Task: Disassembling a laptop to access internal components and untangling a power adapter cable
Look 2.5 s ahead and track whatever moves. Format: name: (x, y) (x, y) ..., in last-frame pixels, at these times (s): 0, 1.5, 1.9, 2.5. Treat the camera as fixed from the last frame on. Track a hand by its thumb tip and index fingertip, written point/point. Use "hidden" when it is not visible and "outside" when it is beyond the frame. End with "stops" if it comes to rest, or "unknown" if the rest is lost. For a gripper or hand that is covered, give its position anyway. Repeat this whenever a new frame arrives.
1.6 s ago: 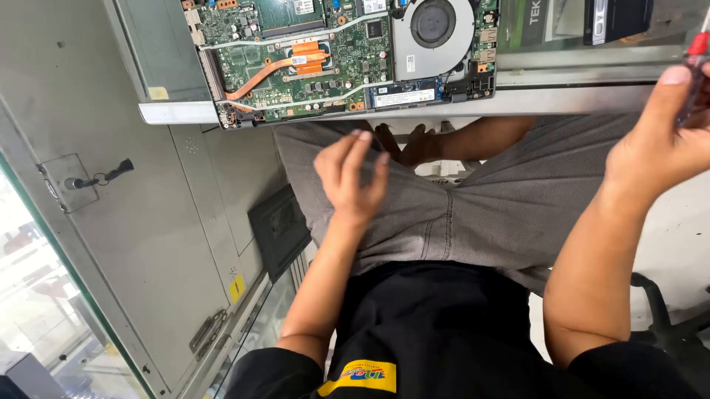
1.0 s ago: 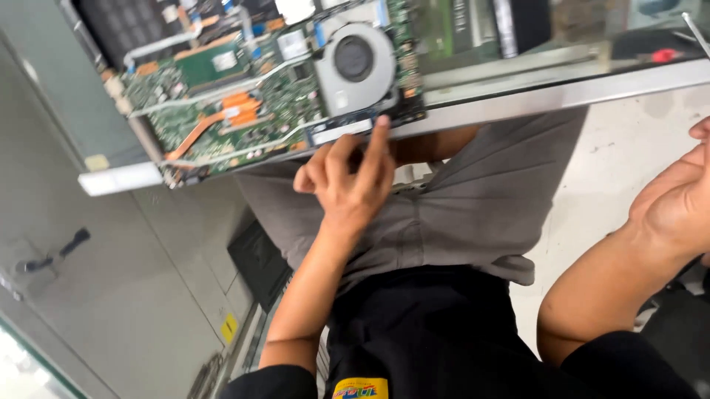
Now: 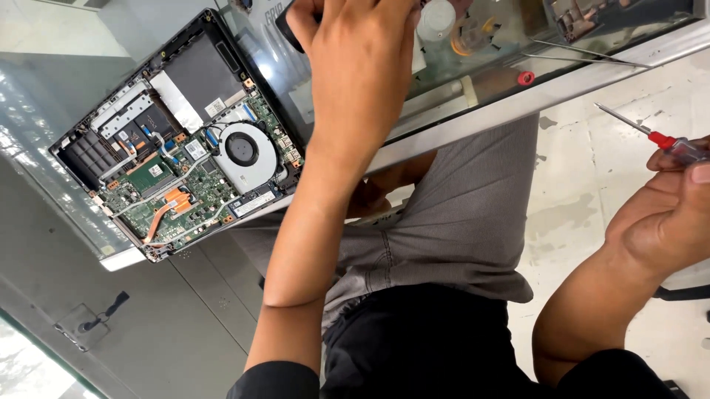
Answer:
screwdriver with clear handle and red collar: (668, 143) (625, 181) (415, 248) (351, 286)
left hand: (410, 12)/(411, 5) (381, 155)/(365, 162) (328, 276)/(286, 258) (285, 311)/(240, 296)
right hand: (697, 166)/(684, 165) (668, 191)/(670, 174) (427, 248)/(447, 225) (350, 291)/(373, 268)

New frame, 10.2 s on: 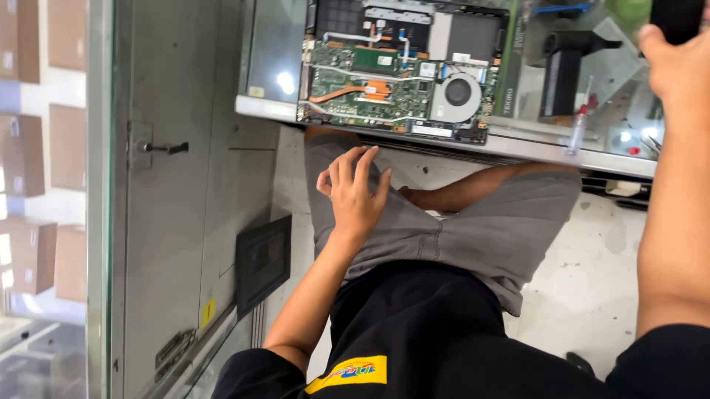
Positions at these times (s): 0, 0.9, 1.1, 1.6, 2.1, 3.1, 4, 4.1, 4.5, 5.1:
black laptop battery: (677, 18) (370, 6) (368, 5) outside (370, 2) (370, 2) (361, 0) outside outside (365, 0)
left hand: (385, 167)/(376, 151) (323, 29)/outside (316, 25)/outside (316, 19)/outside (317, 21)/outside (341, 25)/(335, 16) (325, 22)/(333, 20) (322, 20)/(331, 22) (329, 29)/(342, 18) (338, 22)/(341, 24)
right hand: (648, 25)/(686, 4) (409, 36)/outside (407, 37)/outside (406, 30)/outside (406, 37)/(398, 2) (400, 34)/(391, 11) (374, 41)/(366, 36) (379, 26)/(369, 24) (356, 34)/(353, 27) (384, 34)/(379, 5)

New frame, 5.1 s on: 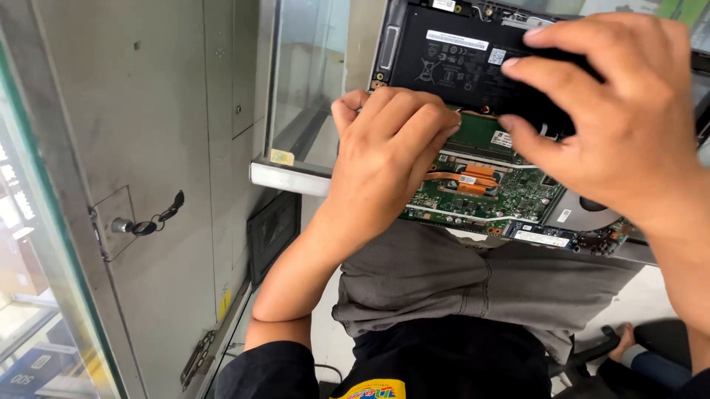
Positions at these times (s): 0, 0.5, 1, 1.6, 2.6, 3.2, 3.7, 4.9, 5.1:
black laptop battery: (496, 64) (483, 62) (474, 60) (450, 65) (488, 70) (480, 70) (491, 66) stops
left hand: (442, 116)/(450, 127) (422, 110)/(441, 113) (415, 107)/(424, 100) (401, 126)/(403, 122) (387, 94)/(379, 66) (390, 96)/(400, 27) (394, 93)/(409, 23) (394, 80)/(410, 20) (407, 89)/(414, 41)
right hand: (505, 106)/(516, 65) (489, 95)/(484, 97) (468, 100)/(471, 102) (467, 100)/(456, 108) (506, 99)/(506, 60) (512, 127)/(535, 60) (554, 117)/(576, 62) (562, 134)/(646, 40) (557, 139)/(632, 50)

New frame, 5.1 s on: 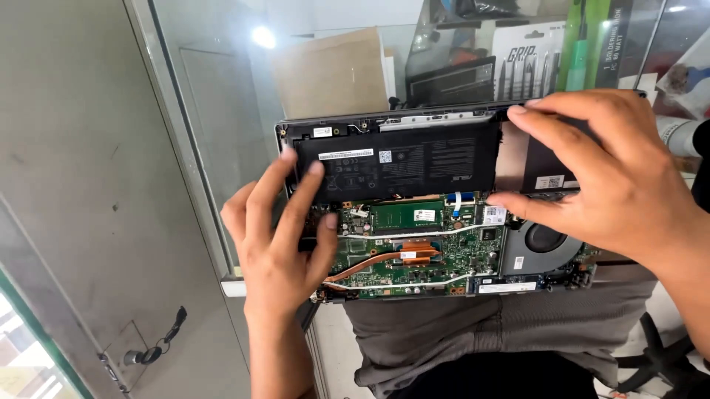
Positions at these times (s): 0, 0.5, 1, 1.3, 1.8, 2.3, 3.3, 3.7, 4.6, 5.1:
left hand: (326, 207)/(317, 170) (361, 220)/(359, 217) (363, 221)/(363, 224) (368, 222)/(365, 224) (377, 215)/(372, 219) (380, 220)/(374, 218) (391, 234)/(390, 187) (374, 221)/(376, 177) (321, 219)/(329, 171) (287, 222)/(295, 187)
right hand: (489, 200)/(521, 117) (490, 199)/(492, 126) (474, 201)/(490, 135) (483, 209)/(518, 119) (485, 188)/(515, 127) (484, 187)/(510, 116) (507, 178)/(505, 162) (521, 172)/(495, 164) (477, 185)/(461, 165) (500, 184)/(474, 162)

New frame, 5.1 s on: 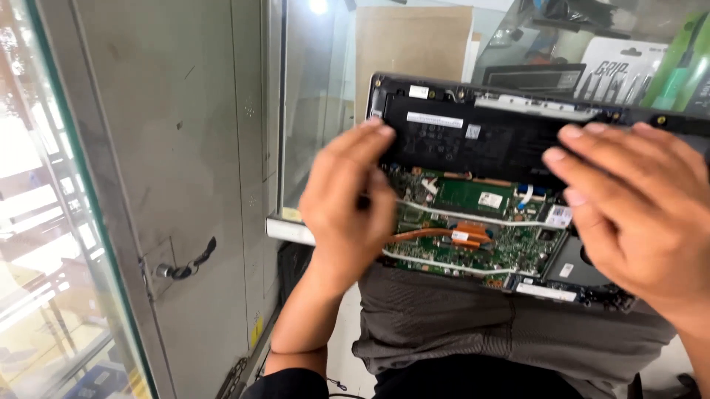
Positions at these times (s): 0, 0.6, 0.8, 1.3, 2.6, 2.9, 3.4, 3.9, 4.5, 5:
left hand: (362, 169)/(383, 135) (386, 166)/(377, 158) (382, 168)/(374, 163) (374, 173)/(373, 162) outside outside outside outside outside outside

